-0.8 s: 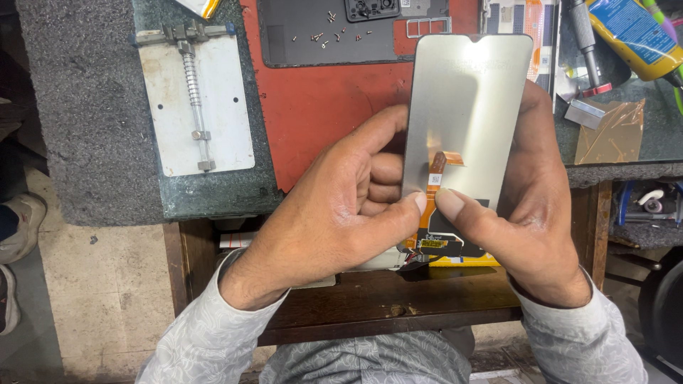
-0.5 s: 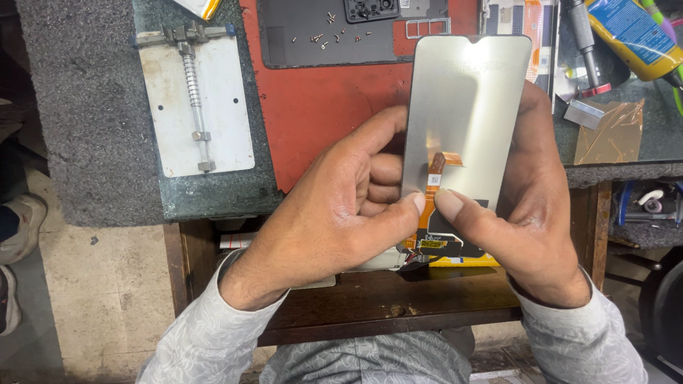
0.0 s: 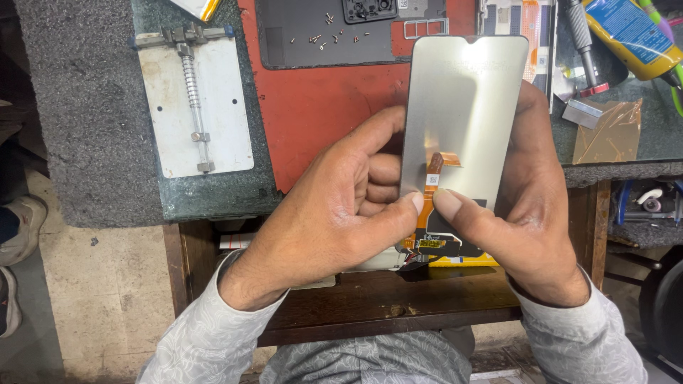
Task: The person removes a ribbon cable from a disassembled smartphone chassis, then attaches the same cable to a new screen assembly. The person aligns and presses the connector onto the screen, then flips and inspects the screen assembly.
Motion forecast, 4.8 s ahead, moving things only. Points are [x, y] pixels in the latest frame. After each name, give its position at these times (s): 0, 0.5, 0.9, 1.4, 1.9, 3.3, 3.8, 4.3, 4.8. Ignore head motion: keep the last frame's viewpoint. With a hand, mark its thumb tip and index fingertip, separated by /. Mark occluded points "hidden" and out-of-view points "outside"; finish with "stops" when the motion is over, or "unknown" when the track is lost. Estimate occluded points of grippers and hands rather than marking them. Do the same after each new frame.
phone screen assembly with orange ribbon cable: [460, 144] [459, 144] [459, 145] [460, 145] [459, 145] [419, 92] [414, 82] [373, 120] [341, 126]
left hand: [422, 202]/[434, 119] [422, 202]/[432, 117] [422, 202]/[433, 120] [421, 200]/[434, 124] [423, 199]/[435, 128] [402, 160]/[405, 89] [385, 148]/[347, 47] [314, 126]/[406, 77] [247, 96]/[383, 43]
right hand: [448, 197]/[478, 85] [448, 197]/[476, 86] [446, 198]/[475, 86] [447, 199]/[477, 84] [444, 198]/[475, 89] [434, 183]/[477, 71] [443, 164]/[475, 129] [419, 197]/[411, 182] [392, 227]/[372, 210]

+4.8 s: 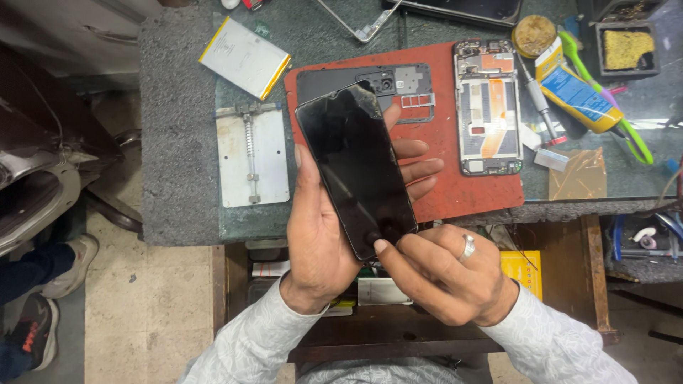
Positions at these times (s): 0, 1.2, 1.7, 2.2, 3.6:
phone screen assembly with orange ribbon cable: [356, 171] [358, 171] [360, 169] [356, 171] [333, 176]
left hand: [286, 148]/[390, 108] [311, 137]/[386, 130] [315, 133]/[389, 130] [319, 132]/[386, 127] [294, 140]/[358, 135]
right hand: [402, 258]/[383, 241] [405, 261]/[414, 256] [405, 318]/[386, 316] unknown

